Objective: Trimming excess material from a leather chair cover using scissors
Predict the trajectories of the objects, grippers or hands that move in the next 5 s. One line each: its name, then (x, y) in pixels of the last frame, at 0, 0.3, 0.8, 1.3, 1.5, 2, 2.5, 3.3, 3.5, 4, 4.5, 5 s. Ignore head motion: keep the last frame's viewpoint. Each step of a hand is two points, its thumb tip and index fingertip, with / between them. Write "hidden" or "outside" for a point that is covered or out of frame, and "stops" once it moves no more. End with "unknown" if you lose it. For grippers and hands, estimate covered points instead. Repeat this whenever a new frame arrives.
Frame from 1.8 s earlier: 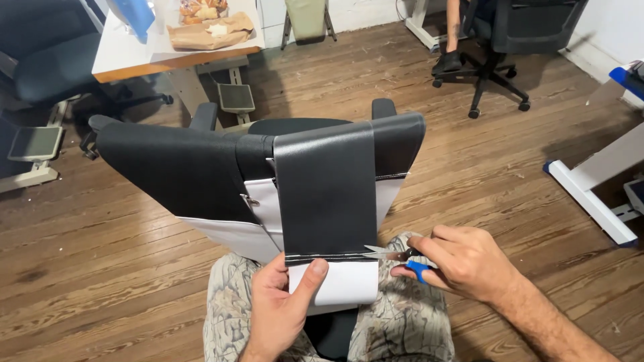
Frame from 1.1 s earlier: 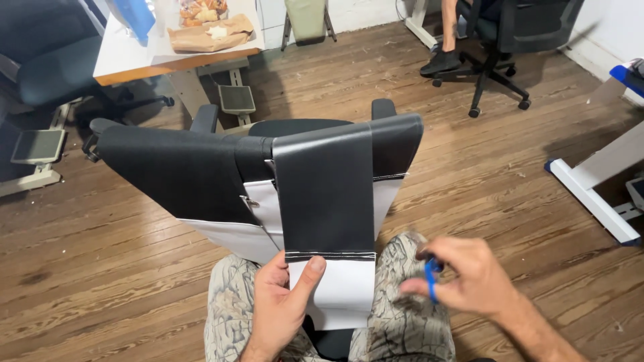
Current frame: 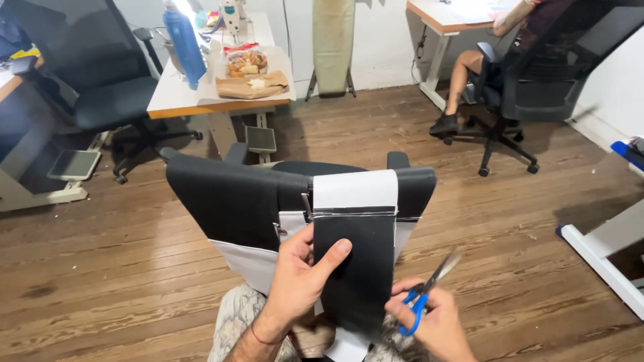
blue-handled scissors: (425, 292) (429, 302) (421, 290) (421, 296) (429, 295) (442, 228) (435, 223) (485, 126) (484, 142) (460, 215) (446, 191) (436, 182)
black and white leather strip: (354, 261) (358, 252) (355, 266) (355, 268) (353, 267) (343, 238) (339, 242) (390, 217) (385, 221) (384, 230) (377, 226) (377, 229)
left hand: (347, 242)/(349, 229) (347, 239)/(348, 241) (343, 242)/(346, 241) (345, 240)/(347, 238) (342, 239)/(343, 236) (338, 208)/(333, 186) (333, 199)/(289, 169) (413, 158)/(411, 162) (405, 162)/(404, 164) (401, 177)/(394, 173) (398, 175)/(390, 171) (400, 179)/(395, 173)
right hand: (388, 304)/(393, 295) (435, 329)/(409, 355) (414, 298)/(405, 334) (417, 307)/(401, 338) (401, 310)/(400, 314) (386, 222)/(410, 220) (387, 226)/(410, 230) (423, 146)/(450, 143) (422, 160)/(444, 155) (461, 246)/(460, 204) (455, 209)/(452, 169) (452, 188)/(441, 158)

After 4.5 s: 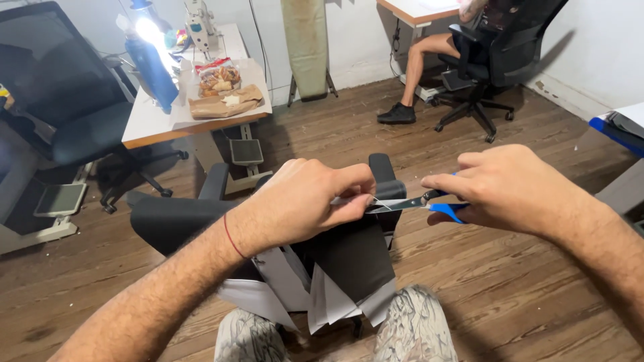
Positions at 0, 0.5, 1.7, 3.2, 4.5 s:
blue-handled scissors: (425, 203) (414, 193) (445, 218) (414, 199) (456, 276)
black and white leather strip: (352, 256) (354, 260) (354, 263) (351, 267) (348, 325)
left hand: (368, 201)/(360, 197) (370, 204)/(366, 198) (366, 198)/(360, 199) (368, 209)/(361, 201) (341, 337)/(344, 320)
right hand: (435, 220)/(428, 180) (431, 198)/(416, 169) (447, 252)/(448, 217) (422, 212)/(416, 171) (411, 301)/(413, 269)

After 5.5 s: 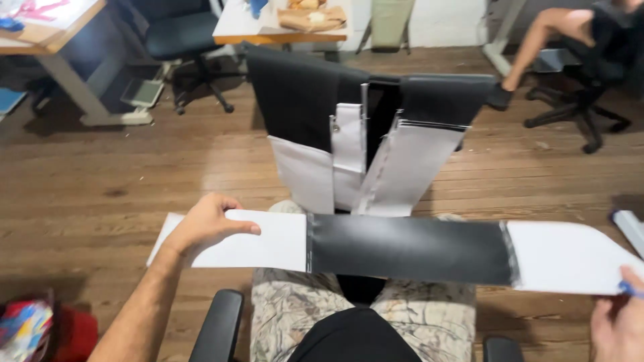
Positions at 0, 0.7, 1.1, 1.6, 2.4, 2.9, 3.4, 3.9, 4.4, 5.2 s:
blue-handled scissors: (630, 290) (546, 241) (483, 205) (431, 190) (415, 185) (493, 185) (489, 163) (498, 166) (463, 182) (462, 196)
black and white leather strip: (411, 249) (385, 250) stops
black and white leather strip: (441, 103) (441, 103) (441, 103) (441, 103) (441, 103) (441, 103) (436, 95) (441, 90) (429, 96) (419, 103)
left hand: (263, 231)/(237, 230) (265, 220)/(259, 201) (405, 138)/(388, 120) (393, 128)/(392, 131) (399, 150)/(398, 150) (345, 175)/(345, 185) (358, 176)/(351, 167) (404, 133)/(397, 132) (391, 141)/(386, 135) (404, 147)/(400, 146)
right hand: (624, 267)/(625, 260) (543, 292)/(555, 299) (456, 227)/(458, 213) (441, 207)/(421, 227) (412, 196)/(407, 213) (452, 193)/(462, 190) (448, 154)/(473, 155) (453, 161)/(474, 163) (426, 189)/(436, 183) (431, 204)/(437, 196)

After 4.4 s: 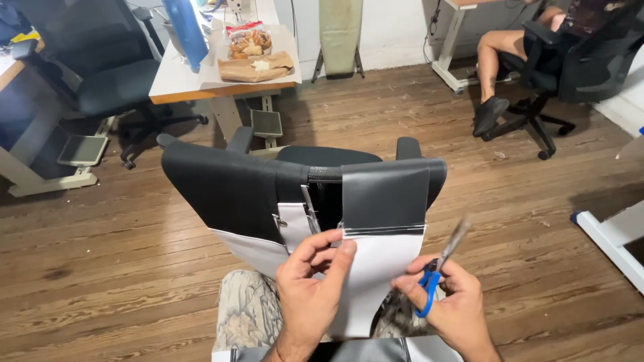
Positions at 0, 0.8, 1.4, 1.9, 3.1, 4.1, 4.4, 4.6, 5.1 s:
blue-handled scissors: (439, 269) (440, 285) (412, 315) (414, 306) (471, 266) (454, 254) (451, 254) (456, 252) (438, 255)
black and white leather strip: (384, 197) (376, 207) (378, 206) (381, 210) (406, 280) (401, 268) (402, 266) (403, 270) (408, 271)
left hand: (349, 246)/(344, 235) (365, 255)/(361, 252) (363, 264)/(356, 250) (366, 266)/(361, 245) (401, 319)/(397, 267) (392, 231)/(378, 212) (382, 230)/(384, 224) (378, 230)/(377, 226) (404, 228)/(409, 216)
right hand: (400, 282)/(409, 272) (407, 300)/(413, 286) (379, 336)/(406, 318) (378, 324)/(418, 314) (418, 279)/(418, 268) (404, 256)/(415, 242) stops

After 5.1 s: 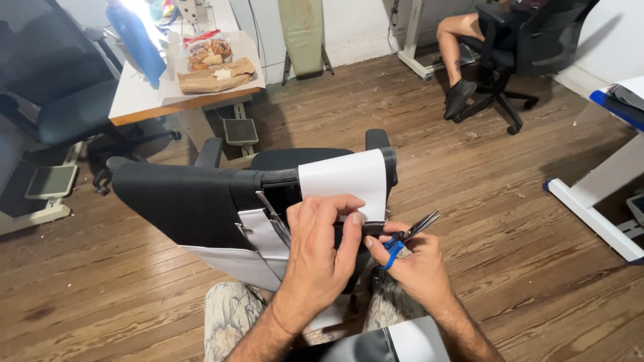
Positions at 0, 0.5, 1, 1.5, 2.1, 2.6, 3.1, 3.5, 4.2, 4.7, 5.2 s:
blue-handled scissors: (404, 239) (395, 247) (402, 289) (423, 286) (427, 291) (402, 279) (448, 263) (430, 247) (466, 236) (429, 221) (433, 222)
black and white leather strip: (357, 259) (355, 271) (359, 271) (364, 269) (364, 272) (370, 277) (366, 267) (349, 277) (356, 269) (359, 276) (365, 281)
left hand: (355, 219)/(360, 207) (356, 222)/(363, 223) (352, 228)/(353, 232) (357, 235)/(360, 240) (352, 243)/(363, 247) (362, 250)/(366, 261) (358, 235)/(356, 246) (321, 245)/(307, 263) (336, 243)/(328, 265) (268, 235)/(250, 273) (282, 278)/(277, 266)
right hand: (370, 243)/(381, 234) (364, 249)/(368, 237) (381, 324)/(405, 313) (407, 325)/(456, 317) (407, 321)/(425, 329) (381, 288)/(408, 284) (391, 267)/(408, 245) (378, 255)/(386, 249) (422, 270)/(409, 223) (385, 238)/(396, 227) (392, 245)/(397, 239)

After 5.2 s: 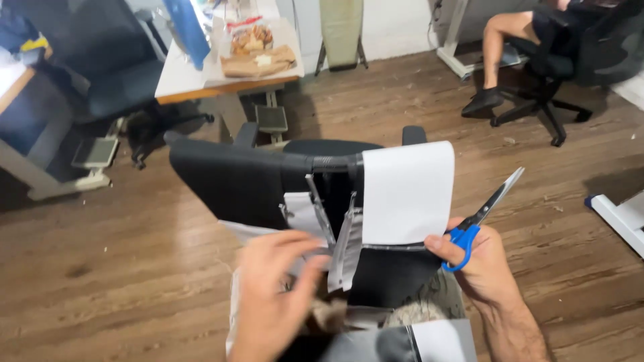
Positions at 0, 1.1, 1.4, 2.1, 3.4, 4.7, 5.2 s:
blue-handled scissors: (475, 221) (416, 304) (406, 308) (472, 261) (462, 209) (485, 53) (454, 38)
black and white leather strip: (397, 274) (401, 273) (399, 276) (376, 277) (378, 237) (382, 158) (390, 176)
left hand: (324, 259)/(320, 247) (355, 256)/(350, 247) (348, 262)/(341, 254) (322, 242)/(318, 235) (417, 191)/(408, 190) (370, 283)/(355, 279) (367, 318)/(366, 303)
right hand: (429, 241)/(435, 236) (454, 342)/(409, 357) (442, 345)/(399, 358) (415, 275)/(424, 247) (402, 203)/(427, 205) (445, 40)/(470, 41) (422, 35)/(444, 34)

